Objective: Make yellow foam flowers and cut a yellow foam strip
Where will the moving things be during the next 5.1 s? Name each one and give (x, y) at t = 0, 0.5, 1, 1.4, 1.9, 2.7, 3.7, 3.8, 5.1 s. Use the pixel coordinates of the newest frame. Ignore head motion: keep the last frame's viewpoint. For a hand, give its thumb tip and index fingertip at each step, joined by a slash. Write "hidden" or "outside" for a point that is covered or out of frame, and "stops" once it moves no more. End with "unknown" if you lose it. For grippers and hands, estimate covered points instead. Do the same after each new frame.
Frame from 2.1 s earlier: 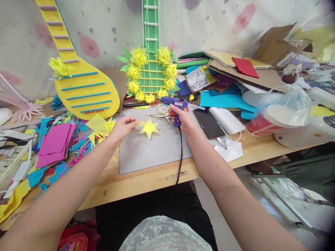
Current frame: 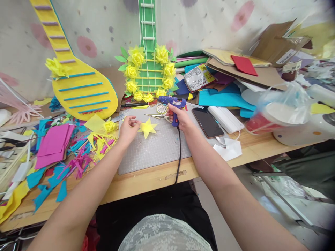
purple hot glue gun: (174, 103) (174, 104) (174, 103) (174, 103) (174, 104) (174, 104) (173, 105) (173, 105) (160, 114)
small yellow foam petal: hidden hidden hidden hidden hidden (128, 126) (126, 123) (127, 123) (136, 119)
left hand: (142, 122)/(136, 118) (147, 127)/(145, 118) (147, 127)/(145, 120) (146, 126)/(145, 119) (143, 122)/(142, 120) (131, 123)/(126, 123) (128, 129)/(128, 126) (128, 129)/(127, 125) (137, 120)/(130, 111)
right hand: (168, 103)/(169, 111) (168, 104)/(169, 111) (168, 103)/(169, 111) (168, 104)/(169, 111) (167, 104)/(169, 112) (167, 105)/(169, 112) (167, 105)/(169, 113) (166, 105)/(169, 113) (154, 120)/(160, 123)

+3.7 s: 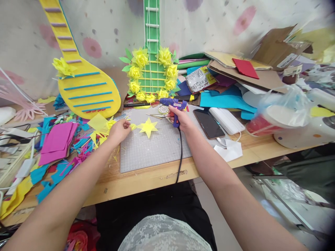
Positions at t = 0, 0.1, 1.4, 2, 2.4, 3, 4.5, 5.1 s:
purple hot glue gun: (175, 105) (176, 105) (162, 114) (162, 114) (163, 113) (163, 113) (175, 105) (174, 105)
small yellow foam petal: (129, 123) (129, 122) (139, 118) (139, 118) (140, 119) (141, 119) (134, 120) (141, 125)
left hand: (131, 128)/(130, 126) (130, 128)/(129, 124) (139, 119)/(132, 111) (140, 119)/(134, 111) (141, 120)/(135, 111) (141, 122)/(137, 112) (139, 125)/(135, 118) (142, 127)/(144, 123)
right hand: (169, 105)/(171, 113) (169, 105)/(171, 113) (157, 120)/(162, 123) (157, 120)/(163, 123) (157, 119)/(162, 122) (157, 119)/(160, 121) (168, 105)/(170, 113) (168, 105)/(170, 113)

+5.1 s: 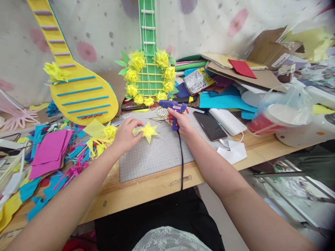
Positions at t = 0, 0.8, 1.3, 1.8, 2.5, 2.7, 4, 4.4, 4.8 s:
purple hot glue gun: (174, 107) (166, 111) (161, 115) (162, 114) (164, 112) stops
left hand: (142, 131)/(144, 127) (150, 132)/(150, 131) (146, 124)/(146, 123) (146, 125)/(139, 122) (146, 128)/(141, 124) (145, 128)/(140, 125) (147, 128)/(143, 122) stops
right hand: (168, 107)/(170, 116) (155, 123)/(160, 119) (154, 127)/(157, 123) (154, 126)/(157, 122) (154, 123)/(158, 121) (155, 123)/(158, 121) (155, 122)/(159, 121) stops

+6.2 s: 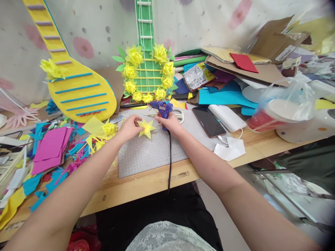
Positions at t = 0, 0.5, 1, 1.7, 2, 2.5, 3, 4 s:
yellow star-shaped foam flower: (147, 128) (147, 129) (145, 126) (141, 127) (142, 135) (142, 134) (143, 134) (139, 128)
left hand: (144, 129)/(141, 122) (145, 125)/(143, 121) (143, 124)/(141, 118) (142, 133)/(144, 133) (141, 140)/(141, 135) (145, 139)/(143, 125) (145, 137)/(145, 126) (142, 130)/(139, 116)
right hand: (154, 117)/(158, 116) (154, 116)/(158, 116) (154, 119)/(157, 118) (160, 112)/(161, 112) (160, 112)/(161, 112) (162, 112)/(163, 111) stops

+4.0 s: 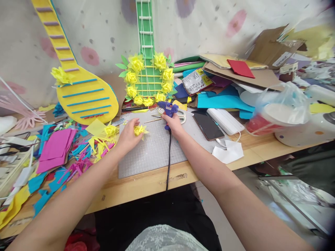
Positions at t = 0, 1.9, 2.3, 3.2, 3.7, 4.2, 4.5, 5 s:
purple hot glue gun: (169, 109) (158, 111) (155, 108) (163, 116) stops
yellow star-shaped foam flower: (140, 130) (131, 118) stops
left hand: (142, 133)/(140, 119) (120, 130)/(122, 124) (116, 131)/(118, 125) (129, 133)/(129, 125) (128, 134)/(127, 123) (124, 131)/(123, 122) (118, 128)/(118, 122) (90, 125)/(81, 125)
right hand: (162, 115)/(164, 114) (153, 118)/(156, 116) (151, 113)/(153, 112) (159, 123)/(163, 118) (160, 124)/(166, 118) (167, 136)/(173, 136) (139, 128)/(137, 127) (143, 129)/(142, 129)

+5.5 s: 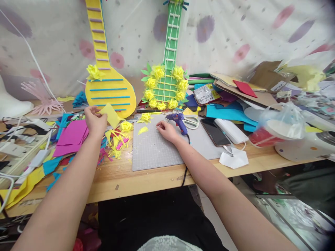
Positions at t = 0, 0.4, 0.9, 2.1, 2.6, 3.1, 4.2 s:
yellow foam strip: (111, 115) (116, 115) hidden (140, 118) stops
blue foam sheet: (226, 113) (226, 113) (226, 113) (224, 108) (214, 110) (215, 108) (221, 101)
right hand: (158, 128)/(157, 127) (158, 127)/(157, 127) (156, 123)/(154, 122) (217, 117)/(213, 118) (210, 114)/(211, 114) (216, 115)/(214, 115) (221, 110)/(222, 110)

